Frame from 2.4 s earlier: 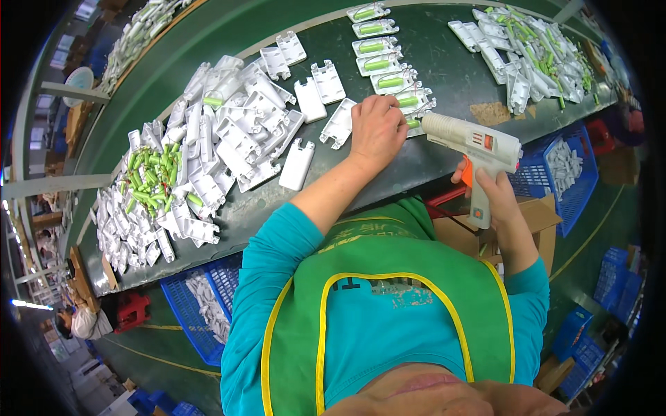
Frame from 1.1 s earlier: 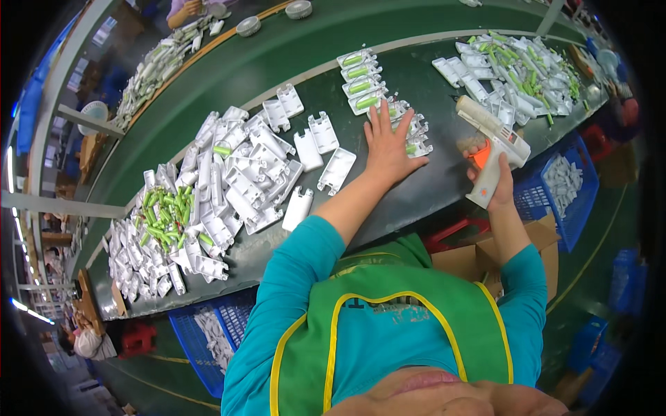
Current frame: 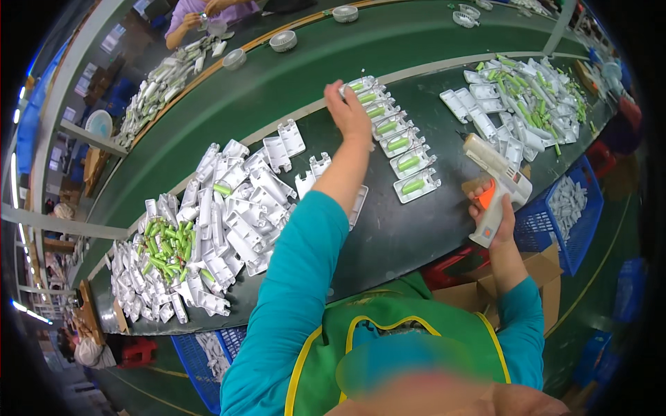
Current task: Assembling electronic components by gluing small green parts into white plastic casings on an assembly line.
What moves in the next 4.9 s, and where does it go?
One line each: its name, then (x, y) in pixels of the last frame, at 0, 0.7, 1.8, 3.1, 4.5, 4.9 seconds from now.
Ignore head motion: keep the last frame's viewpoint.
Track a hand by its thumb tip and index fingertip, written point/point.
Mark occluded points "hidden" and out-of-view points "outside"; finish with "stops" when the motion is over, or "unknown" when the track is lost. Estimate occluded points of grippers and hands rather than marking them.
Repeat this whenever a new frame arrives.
white glue gun with orange trigger: (499, 179) (502, 181) (506, 178) (508, 176) (429, 221) (470, 219)
white casing with green battery: (360, 85) (386, 80) (378, 77) stops
white casing with green battery: (369, 98) (390, 97) (383, 89) stops
white casing with green battery: (379, 111) (393, 112) (393, 103) stops
white casing with green battery: (411, 162) (411, 162) (418, 163) (431, 147) stops
white casing with green battery: (416, 186) (416, 186) (421, 187) (437, 172) stops
white plastic casing: (358, 205) (358, 205) (358, 205) (358, 200) (367, 219) (367, 219)
white plastic casing: (321, 164) (321, 164) (321, 164) (327, 167) (350, 182) (350, 182)
white plastic casing: (305, 184) (305, 184) (305, 184) (306, 186) (311, 215) (311, 215)
left hand: (350, 90)/(341, 85) (368, 64)/(367, 65) (421, 209)/(420, 160) (367, 191)/(355, 164) (393, 292)/(383, 292) (361, 230)/(356, 225)
right hand: (509, 193)/(487, 187) (507, 196)/(487, 189) (514, 191)/(495, 182) (519, 192)/(500, 181) (437, 284)/(407, 222) (478, 261)/(449, 218)

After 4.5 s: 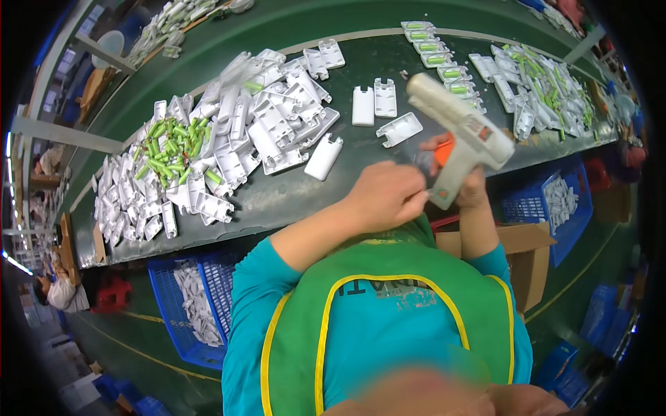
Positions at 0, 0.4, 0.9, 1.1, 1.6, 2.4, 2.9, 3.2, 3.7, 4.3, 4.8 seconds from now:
white glue gun with orange trigger: (465, 130) (496, 144) (502, 146) (503, 147) (500, 149) (500, 151) (491, 155) (479, 152) (483, 146) (480, 133) (476, 140)
white plastic casing: (400, 129) (400, 129) (426, 145) (415, 141) (415, 141) (434, 135) (409, 139) stops
white plastic casing: (385, 98) (385, 98) (385, 98) (384, 90) (380, 112) (410, 116) (403, 118) stops
white plastic casing: (363, 106) (363, 106) (363, 106) (363, 106) (363, 106) (363, 106) (359, 89) (362, 91) (392, 95) (397, 107) (397, 107)
white plastic casing: (331, 53) (331, 53) (331, 53) (331, 53) (331, 53) (331, 53) (331, 53) (331, 53) (331, 53) (329, 47) (383, 64)
white plastic casing: (315, 63) (315, 63) (315, 63) (315, 63) (315, 63) (315, 63) (315, 63) (315, 63) (315, 63) (314, 55) (372, 88)
left hand: (424, 197)/(416, 194) (390, 142)/(386, 137) (416, 141)/(419, 141) (408, 114)/(405, 104) (383, 130)/(372, 126) (423, 140)/(415, 130) (383, 115)/(371, 100) (357, 104)/(348, 88) (400, 106)/(392, 103) (347, 69)/(350, 63) (371, 76)/(369, 69)
right hand: (472, 186)/(440, 136) (503, 179)/(474, 144) (503, 178)/(484, 148) (503, 177)/(485, 148) (498, 178)/(482, 152) (496, 179)/(482, 153) (487, 183)/(471, 158) (483, 180)/(462, 161) (486, 170)/(466, 153) (485, 157)/(466, 143) (480, 162)/(460, 150)

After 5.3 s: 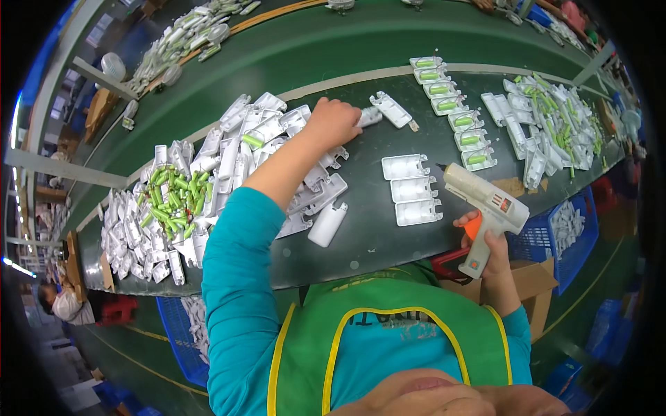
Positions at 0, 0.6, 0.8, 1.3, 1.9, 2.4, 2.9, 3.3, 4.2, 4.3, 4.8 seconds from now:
white glue gun with orange trigger: (489, 205) (494, 209) (494, 205) (499, 172) (449, 131) (456, 135) (454, 137) (456, 137) (464, 139) stops
white plastic casing: (391, 109) (393, 120) (396, 143) (401, 149) stops
white plastic casing: (367, 116) (383, 104) (392, 122) (398, 128) stops
green battery with wires: (252, 141) (252, 141) (252, 141) (252, 141) (252, 141) (252, 141) (256, 144) (256, 127) (398, 128) stops
left hand: (358, 132)/(351, 126) (378, 118)/(375, 110) (383, 136)/(382, 130) (378, 148)/(379, 141) (347, 250)/(348, 231) (359, 284)/(372, 275) (252, 151)/(257, 144) (258, 133)/(256, 124) (389, 129)/(390, 128) stops
right hand: (490, 232)/(473, 213) (494, 237)/(478, 217) (492, 234)/(476, 213) (503, 199)/(480, 181) (449, 144)/(439, 148) (454, 153)/(448, 156) (462, 150)/(447, 150) (460, 152)/(446, 154) (463, 158)/(453, 157) stops

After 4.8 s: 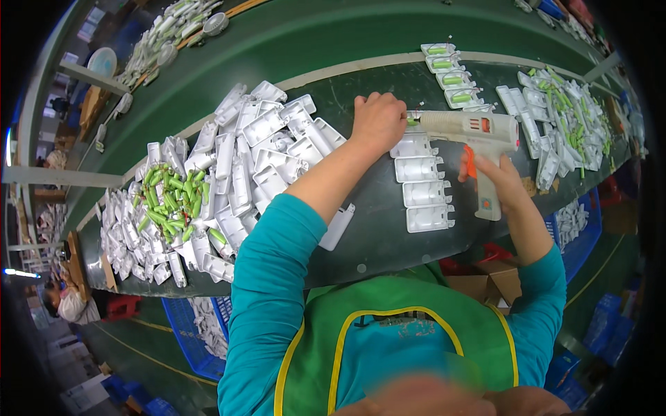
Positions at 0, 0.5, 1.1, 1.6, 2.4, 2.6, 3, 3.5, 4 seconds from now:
white glue gun with orange trigger: (479, 138) (482, 143) (478, 139) (476, 160) (478, 164) (483, 166) (484, 170) (482, 167) (492, 171)
green battery with wires: hidden hidden hidden (248, 167) (391, 184) (407, 140) (410, 144) (413, 144) (407, 147)
left hand: (399, 119)/(400, 120) (371, 81)/(368, 69) (203, 167)/(194, 162) (245, 148)/(244, 141) (381, 191)/(382, 180) (399, 147)/(395, 138) (400, 142)/(400, 139) (401, 140)/(400, 139) (369, 145)/(370, 132)
right hand: (476, 158)/(467, 157) (492, 166)/(471, 154) (494, 164)/(473, 149) (481, 183)/(463, 173) (471, 192)/(465, 184) (481, 190)/(470, 176) (484, 193)/(470, 181) (478, 187)/(468, 183) (500, 193)/(479, 177)

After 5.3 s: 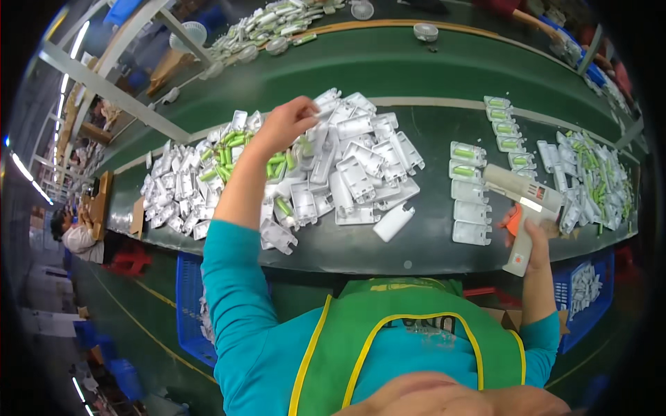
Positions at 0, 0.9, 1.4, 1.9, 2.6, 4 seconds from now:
white glue gun with orange trigger: (526, 201) (527, 197) (528, 200) (536, 198) (524, 210) (520, 226)
green battery with wires: (306, 147) (306, 147) (306, 147) (369, 136) (435, 221) (469, 188)
white plastic casing: (359, 104) (391, 107) (405, 107) stops
left hand: (318, 123)/(316, 116) (373, 110)/(371, 105) (385, 107)/(391, 104) (363, 132)/(372, 131) (429, 223)/(433, 216) (460, 189)/(460, 185)
right hand: (529, 219)/(514, 209) (531, 218)/(515, 207) (531, 225)/(516, 211) (538, 220)/(523, 206) (524, 228)/(510, 217) (515, 246)/(507, 234)

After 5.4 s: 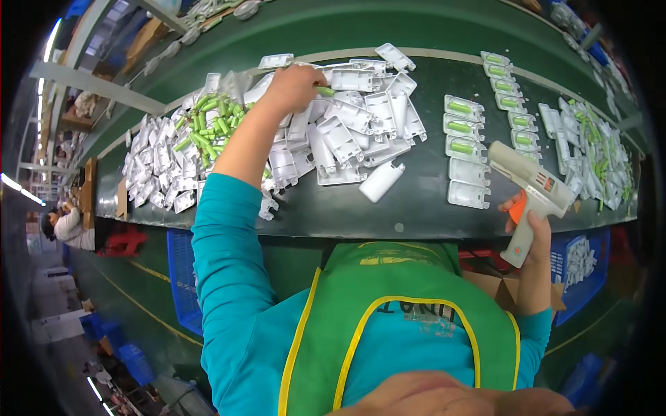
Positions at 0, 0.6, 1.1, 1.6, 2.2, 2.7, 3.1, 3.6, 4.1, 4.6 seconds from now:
white glue gun with orange trigger: (533, 189) (516, 200) (520, 207) (529, 207) (521, 208) (521, 215) (528, 213) (520, 213) (517, 216) (522, 206)
green battery with wires: (324, 90) (410, 155) (465, 176) (469, 170) (470, 170) (468, 169) stops
left hand: (313, 88)/(317, 85) (401, 158)/(406, 148) (455, 181)/(461, 172) (460, 173)/(463, 167) (462, 172)/(462, 167) (458, 169)/(462, 163) (381, 162)/(386, 155) (397, 224)/(402, 218) (389, 220)/(402, 217) (469, 259)/(475, 240)
right hand: (532, 211)/(518, 194) (513, 221)/(502, 212) (512, 229)/(507, 221) (522, 230)/(514, 216) (511, 230)/(507, 225) (511, 238)/(508, 228) (527, 235)/(513, 220) (510, 235)/(505, 225) (506, 238)/(505, 232) (508, 229)/(507, 211)

